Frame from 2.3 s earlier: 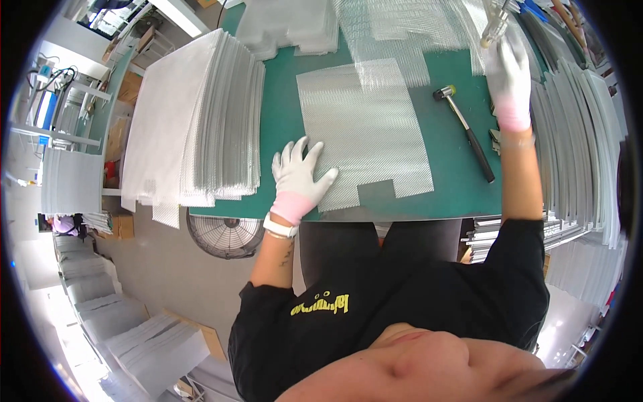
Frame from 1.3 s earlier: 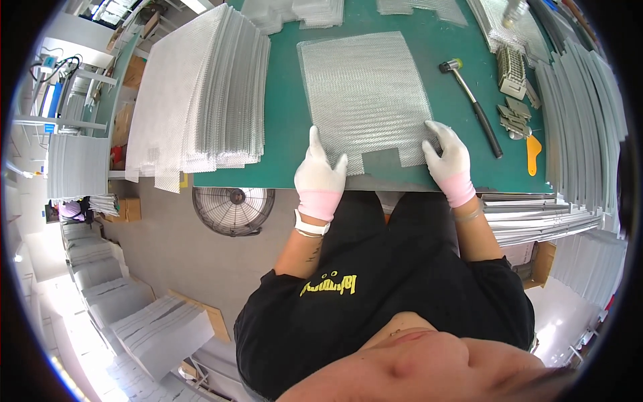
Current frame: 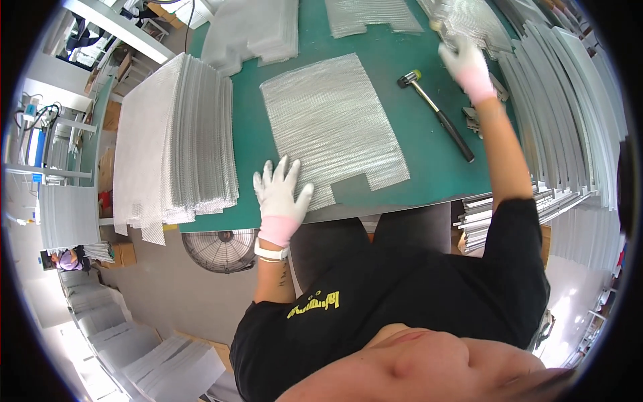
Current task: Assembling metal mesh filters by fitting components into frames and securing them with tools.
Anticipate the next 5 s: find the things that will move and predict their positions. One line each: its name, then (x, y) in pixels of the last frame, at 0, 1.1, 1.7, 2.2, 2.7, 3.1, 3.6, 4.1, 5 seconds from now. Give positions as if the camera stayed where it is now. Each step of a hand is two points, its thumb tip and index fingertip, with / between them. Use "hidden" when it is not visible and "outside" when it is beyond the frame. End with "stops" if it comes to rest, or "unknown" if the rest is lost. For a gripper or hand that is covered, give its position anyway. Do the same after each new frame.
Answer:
fine metal mesh sheet: (253, 30) (253, 30) (248, 30) (250, 25) (289, 61) (313, 117) (331, 131) stops
left hand: (311, 186)/(297, 161) (300, 228)/(275, 200) (295, 235)/(271, 208) (295, 235)/(271, 209) (229, 216)/(240, 165) (309, 182)/(261, 160) (312, 175)/(272, 150) (308, 176)/(289, 144) (343, 192)/(335, 152)
right hand: (444, 50)/(451, 43) (258, 35)/(286, 10) (267, 24)/(285, 7) outside (414, 56)/(414, 31) (400, 157)/(400, 136) (395, 160)/(397, 143) (431, 78)/(433, 68) (491, 4)/outside

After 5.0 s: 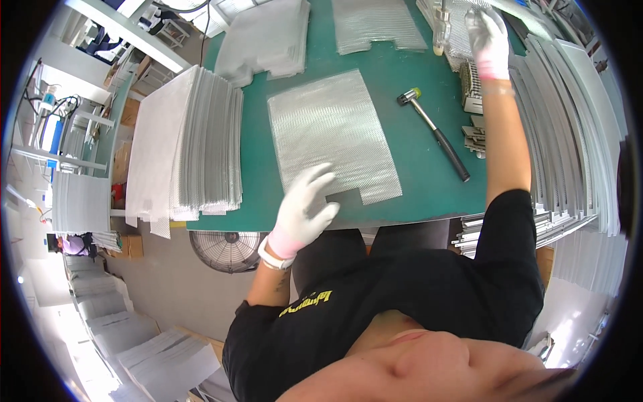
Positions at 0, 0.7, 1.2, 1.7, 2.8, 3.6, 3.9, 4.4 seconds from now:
stack of notched metal mesh sheets: (332, 139) (332, 139) (332, 139) (332, 139) (325, 142) (332, 160) (332, 160) (332, 170)
coarse metal mesh sheet: (460, 30) (390, 135) (327, 166) (297, 160) (321, 145) hidden hidden hidden
gray latch plate: hidden hidden hidden hidden hidden (346, 247) (355, 248) (363, 235)
left hand: (332, 206)/(323, 168) (339, 218)/(320, 188) (314, 228)/(295, 184) (294, 208)/(256, 180) (308, 195)/(304, 167) (346, 252)/(362, 238) (331, 236)/(337, 234) (330, 235)/(341, 235)
right hand: (486, 14)/(485, 5) (386, 250)/(368, 247) (376, 250)/(371, 253) (394, 182)/(405, 129) (426, 122)/(427, 107) (352, 283)/(365, 271) (358, 249)/(357, 246) (367, 232)/(365, 233)

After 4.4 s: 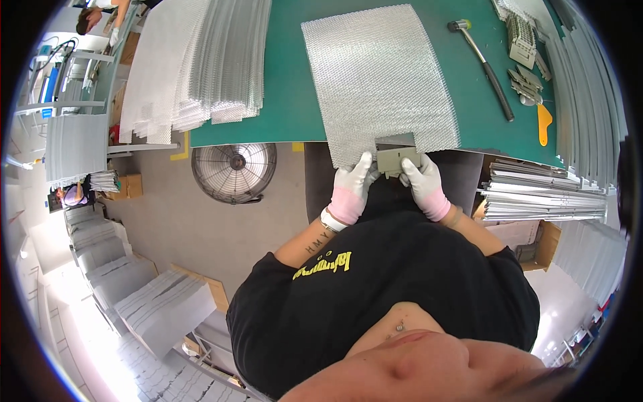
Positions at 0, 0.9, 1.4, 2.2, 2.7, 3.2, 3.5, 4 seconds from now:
stack of notched metal mesh sheets: (378, 80) (375, 83) (379, 84) (403, 113) (404, 114) (404, 115) (405, 110) (404, 75)
gray latch plate: (398, 161) (390, 168) (392, 161) (440, 179) (438, 184) (434, 187) (431, 179) (406, 134)
left hand: (364, 153)/(375, 156) (379, 163)/(389, 166) (379, 210)/(385, 198) (436, 162)/(447, 133) (435, 168)/(448, 140) (435, 170)/(448, 142) (432, 162)/(446, 135) (412, 122)/(432, 101)
right hand: (404, 157)/(400, 160) (419, 148)/(414, 158) (399, 169)/(386, 167) (448, 163)/(441, 163) (446, 167)/(441, 164) (447, 167)/(444, 161) (438, 159)/(430, 158) (413, 169)/(408, 164)

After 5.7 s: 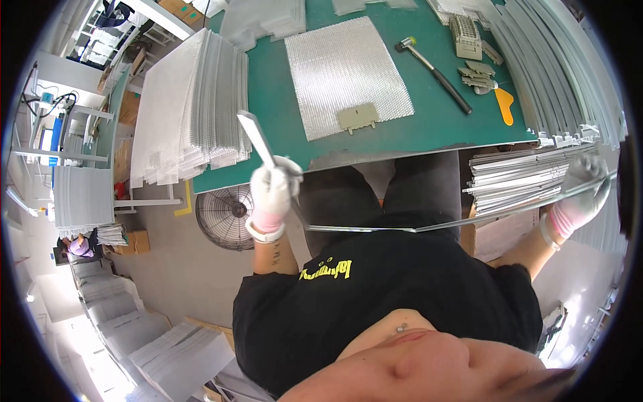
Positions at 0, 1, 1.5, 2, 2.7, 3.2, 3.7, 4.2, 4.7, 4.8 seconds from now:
stack of notched metal mesh sheets: (345, 76) (345, 76) (352, 104) (340, 78) (333, 84) (321, 82) (321, 82) (352, 60) (271, 44) (236, 34)
gray latch plate: (358, 118) (358, 118) (341, 153) (348, 120) (343, 124) (341, 121) (341, 121) (372, 110) (344, 186) (306, 183)
bendable aluminum frame strip: (402, 229) (431, 199) (433, 201) (433, 196) (438, 188) (437, 176) (439, 160) (459, 165) (455, 186) (439, 180)
left hand: (277, 162)/(296, 170) (386, 148)/(397, 162) (382, 143)/(394, 138) (394, 97)/(405, 90) (388, 93)/(398, 90) (391, 104)/(403, 102) (294, 141)/(283, 129) (322, 131)/(304, 107) (262, 196)/(259, 180) (232, 192)/(219, 173)
right hand: (603, 177)/(599, 175) (420, 157)/(422, 129) (427, 155)/(435, 125) (420, 145)/(417, 122) (419, 141)/(415, 116) (413, 119)/(404, 98) (386, 74)/(392, 81) (431, 80)/(420, 75) (432, 101)/(420, 77) (420, 89)/(412, 65)

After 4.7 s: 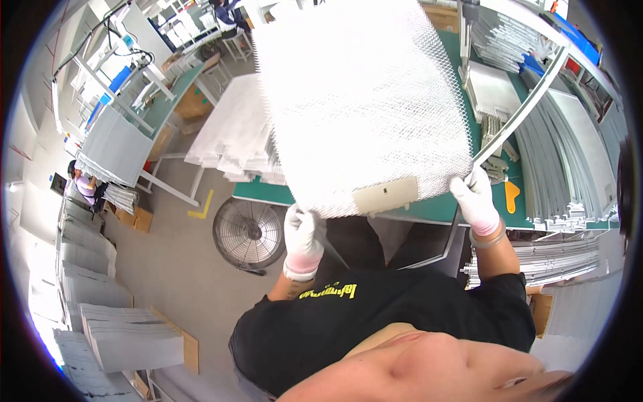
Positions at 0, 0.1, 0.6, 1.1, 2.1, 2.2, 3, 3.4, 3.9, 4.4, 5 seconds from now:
stack of notched metal mesh sheets: (364, 106) (350, 92) (394, 32) (377, 44) (379, 59) (380, 60) (371, 61) (377, 68) (374, 58) (379, 68) (389, 88)
gray latch plate: (386, 195) (371, 181) (403, 108) (397, 118) (397, 118) (398, 118) (398, 112) (392, 117) (398, 109) (397, 116) (393, 150)
bendable aluminum frame strip: (452, 236) (441, 226) (440, 191) (437, 191) (433, 185) (433, 185) (433, 177) (430, 179) (433, 176) (432, 177) (432, 188)
left hand: (307, 209)/(308, 197) (289, 194)/(283, 178) (332, 107)/(326, 91) (336, 124)/(333, 119) (327, 118)/(322, 110) (328, 117)/(323, 109) (323, 124)/(315, 114) (330, 128)/(323, 118) (321, 121)/(317, 109) (327, 129)/(323, 122) (341, 155)/(341, 147)
right hand: (448, 173)/(444, 155) (441, 162)/(440, 146) (458, 109)/(461, 111) (449, 127)/(449, 109) (460, 120)/(462, 110) (461, 119)/(462, 111) (459, 127)/(468, 110) (468, 134)/(471, 116) (459, 125)/(463, 137) (462, 142)/(467, 122) (444, 159)/(443, 146)

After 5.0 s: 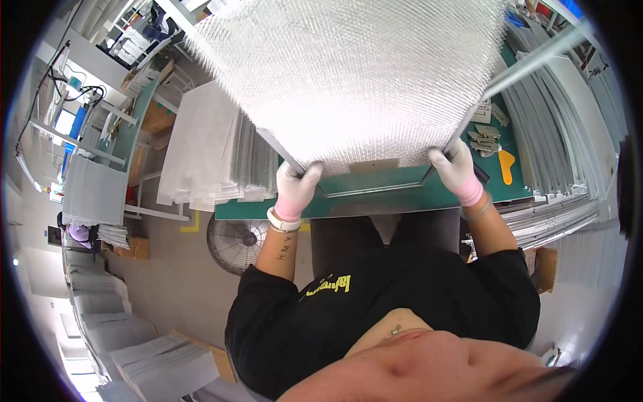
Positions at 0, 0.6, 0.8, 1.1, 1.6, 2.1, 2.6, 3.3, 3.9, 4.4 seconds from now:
stack of notched metal mesh sheets: (357, 80) (353, 99) (363, 123) (368, 135) (368, 140) (371, 139) (371, 145) (373, 144) (372, 144) (371, 155)
gray latch plate: (374, 166) (369, 170) (371, 182) (370, 186) (368, 188) (368, 188) (370, 189) (369, 192) (369, 193) hidden
bendable aluminum frame strip: (423, 183) (415, 177) (418, 176) (461, 131) (518, 92) (519, 92) (523, 106) (525, 114) (525, 108) (515, 121)
left hand: (315, 161)/(314, 152) (287, 144)/(281, 145) (308, 161)/(304, 156) (315, 170)/(310, 159) (282, 134)/(273, 120) (277, 135)/(274, 126) (279, 151)/(267, 137) (277, 140)/(270, 135) (284, 132)/(276, 110) (277, 157)/(284, 156)
right hand: (433, 146)/(430, 130) (455, 111)/(456, 99) (439, 142)/(440, 121) (432, 147)/(433, 127) (463, 108)/(462, 91) (462, 106)/(466, 91) (463, 117)/(469, 100) (462, 123)/(470, 103) (465, 119)/(469, 101) (469, 133)/(469, 119)

